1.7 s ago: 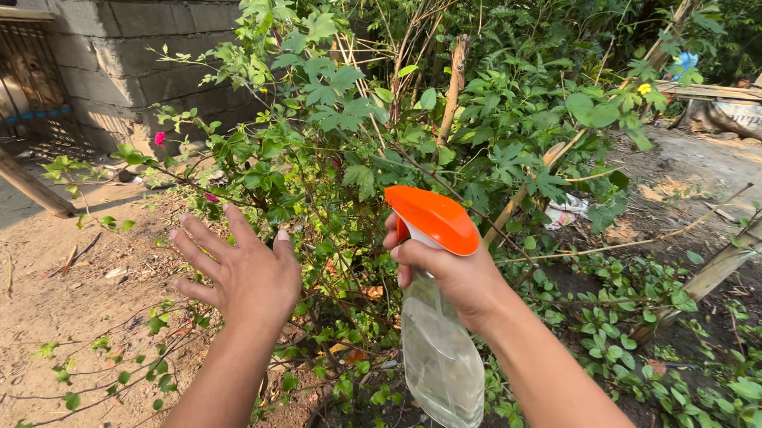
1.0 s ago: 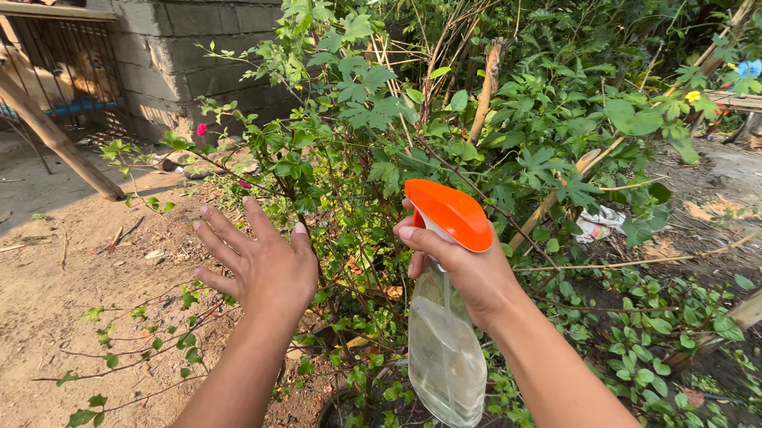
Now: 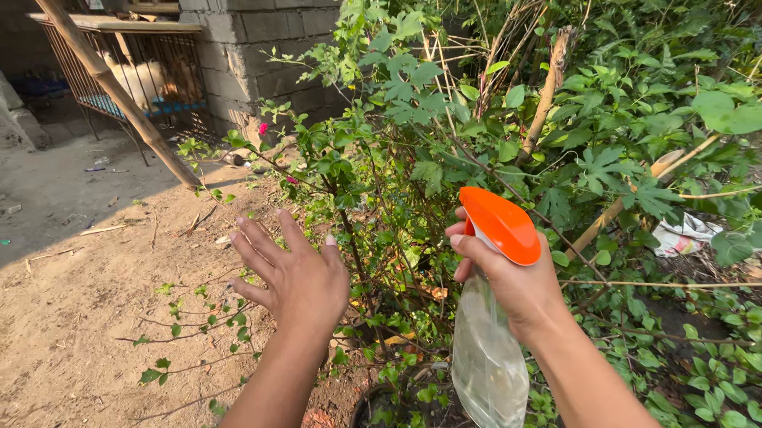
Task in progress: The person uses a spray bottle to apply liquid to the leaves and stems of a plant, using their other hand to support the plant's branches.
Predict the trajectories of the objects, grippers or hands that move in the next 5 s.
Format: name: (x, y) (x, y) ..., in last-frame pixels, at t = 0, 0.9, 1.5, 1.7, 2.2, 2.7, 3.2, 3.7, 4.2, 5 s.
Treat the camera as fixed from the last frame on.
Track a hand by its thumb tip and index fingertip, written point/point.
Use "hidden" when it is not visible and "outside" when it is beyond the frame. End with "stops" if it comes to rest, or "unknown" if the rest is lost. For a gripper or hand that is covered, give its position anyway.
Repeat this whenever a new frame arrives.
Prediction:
clear spray bottle with orange top: (491, 311) (543, 301) (577, 318) (575, 318) (569, 317) (554, 322) (543, 327) (537, 317) (541, 306) (528, 301)
left hand: (330, 243)/(277, 214) (351, 219)/(293, 187) (385, 239)/(332, 208) (386, 243)/(334, 210) (382, 243)/(330, 212) (376, 246)/(321, 215) (374, 247)/(318, 217) (374, 248)/(318, 216) (372, 244)/(313, 211) (369, 239)/(315, 209)
right hand: (458, 242)/(458, 217) (511, 224)/(511, 201) (537, 253)/(528, 226) (540, 254)/(531, 223) (525, 250)/(520, 230) (510, 261)/(497, 229) (500, 265)/(487, 233) (499, 260)/(485, 228) (508, 245)/(501, 215) (499, 239)/(494, 216)

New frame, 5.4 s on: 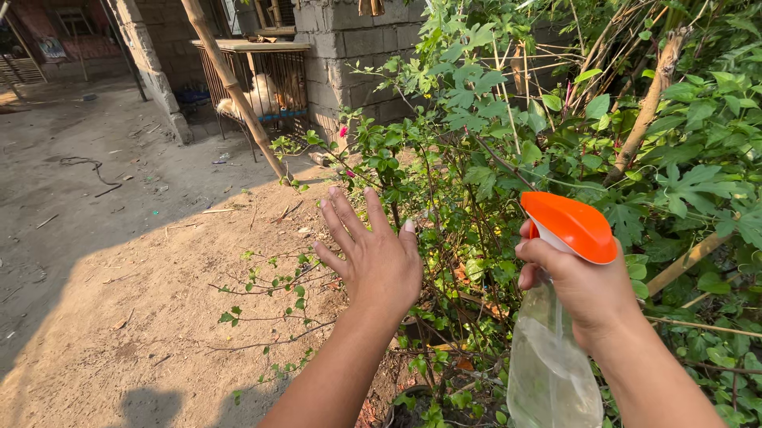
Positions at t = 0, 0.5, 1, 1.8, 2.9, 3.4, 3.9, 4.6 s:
clear spray bottle with orange top: (554, 316) (546, 316) (551, 317) (554, 321) (558, 324) (555, 318) (531, 327) (503, 366)
left hand: (407, 224)/(364, 192) (401, 231)/(357, 195) (402, 229)/(359, 192) (416, 234)/(375, 199) (417, 237)/(377, 202) (407, 233)/(366, 201) (383, 257)/(340, 220) (360, 268)/(317, 231)
right hand: (521, 247)/(524, 230) (518, 247)/(518, 228) (517, 248)/(519, 230) (520, 253)/(517, 237) (522, 261)/(518, 235) (523, 254)/(524, 234) (507, 260)/(510, 240) (482, 289)/(486, 260)

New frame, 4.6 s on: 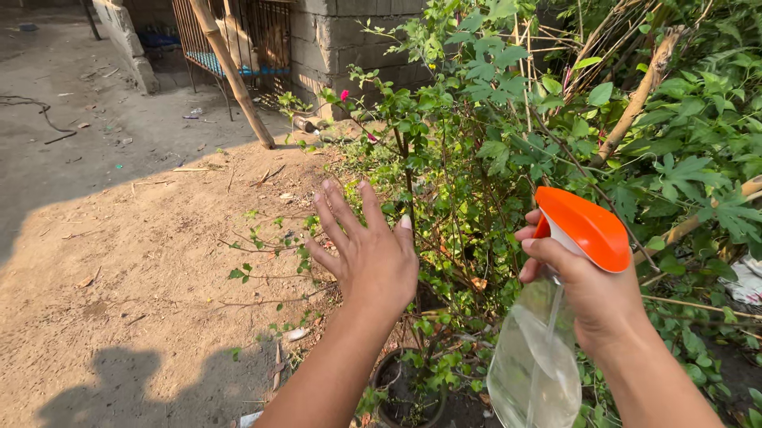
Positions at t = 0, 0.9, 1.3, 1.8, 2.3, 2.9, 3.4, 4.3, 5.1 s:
clear spray bottle with orange top: (545, 313) (632, 296) (655, 305) (652, 302) (651, 301) (644, 296) (621, 272) (569, 258) (587, 253)
left hand: (402, 223)/(359, 185) (459, 219)/(414, 187) (485, 216)/(438, 184) (484, 219)/(437, 179) (482, 215)/(437, 180) (482, 210)/(437, 177) (463, 193)/(416, 166) (423, 204)/(373, 173) (435, 201)/(387, 168)
right hand: (530, 244)/(531, 219) (616, 233)/(615, 209) (633, 243)/(628, 220) (637, 241)/(634, 216) (636, 237)/(633, 208) (623, 235)/(621, 215) (601, 215)/(601, 199) (553, 200)/(555, 180) (573, 199)/(572, 174)

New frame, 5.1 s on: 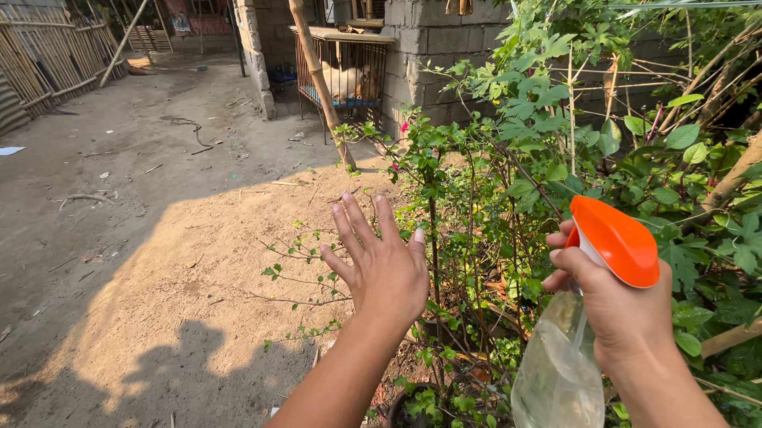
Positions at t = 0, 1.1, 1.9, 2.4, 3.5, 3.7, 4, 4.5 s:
clear spray bottle with orange top: (570, 317) (594, 351) (629, 365) (597, 361) (573, 343) (584, 336) (591, 331) (589, 329)
left hand: (416, 236)/(375, 199) (458, 251)/(410, 208) (475, 255)/(432, 208) (462, 256)/(419, 212) (449, 251)/(407, 211) (449, 244)/(405, 207) (449, 236)/(405, 199) (444, 234)/(402, 194)
right hand: (559, 253)/(566, 226) (574, 276)/(579, 255) (615, 293)/(619, 263) (563, 291)/(562, 271) (545, 281)/(545, 251) (564, 268)/(566, 238) (569, 266)/(573, 247) (565, 262)/(566, 237)

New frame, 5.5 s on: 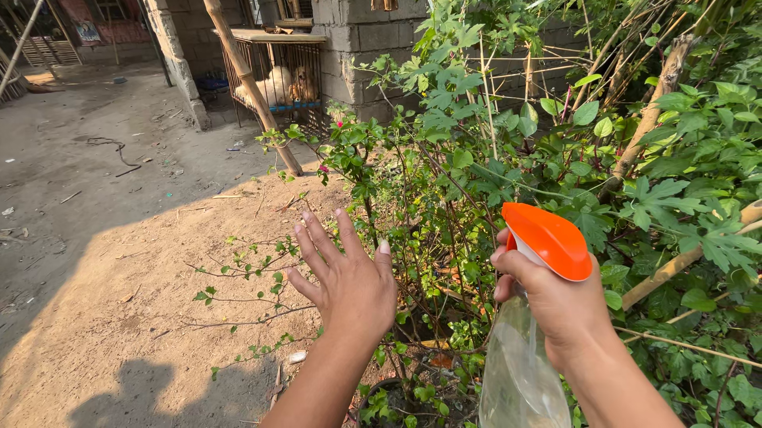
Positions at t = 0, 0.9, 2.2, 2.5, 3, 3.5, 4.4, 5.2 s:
clear spray bottle with orange top: (527, 321) (527, 341) (467, 312) (442, 296) (406, 312) (388, 305) (386, 302) (391, 317)
left hand: (382, 248)/(336, 214) (376, 266)/(328, 230) (352, 239)/(320, 207) (336, 222)/(307, 190) (309, 234)/(282, 203) (296, 231)/(270, 198) (298, 228)/(270, 194) (299, 233)/(278, 209)
right hand: (498, 258)/(500, 240) (486, 282)/(485, 264) (452, 254)/(462, 230) (429, 235)/(440, 218) (396, 258)/(408, 241) (385, 248)/(398, 231) (373, 252)/(384, 240) (382, 261)/(396, 245)

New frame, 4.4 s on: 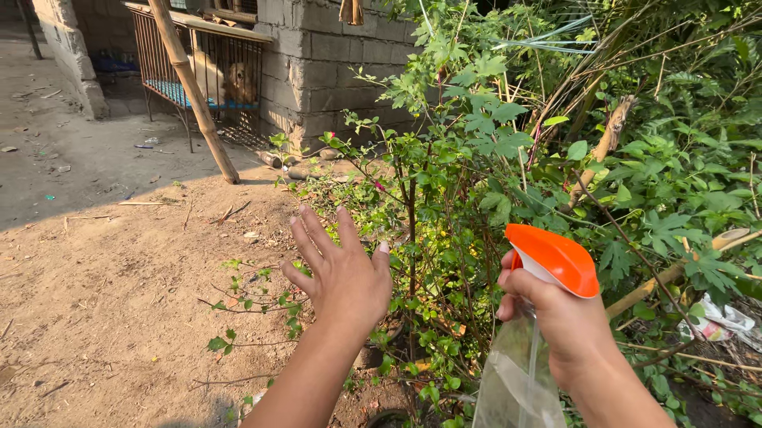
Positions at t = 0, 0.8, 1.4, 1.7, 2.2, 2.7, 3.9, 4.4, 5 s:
clear spray bottle with orange top: (526, 333) (538, 349) (522, 345) (530, 345) (558, 358) (562, 377) outside outside outside
left hand: (382, 249)/(337, 207) (387, 256)/(347, 226) (387, 250)/(348, 221) (398, 248)/(356, 218) (428, 249)/(391, 213) (438, 247)/(400, 208) (455, 275)/(421, 234) (476, 307)/(438, 262) (439, 295)/(407, 251)
right hand: (504, 279)/(507, 265) (521, 289)/(525, 272) (496, 289)/(497, 275) (512, 284)/(514, 262) (530, 291)/(534, 271) (543, 296)/(546, 272) (617, 353)/(618, 332) (659, 396)/(652, 369) (586, 369)/(578, 340)

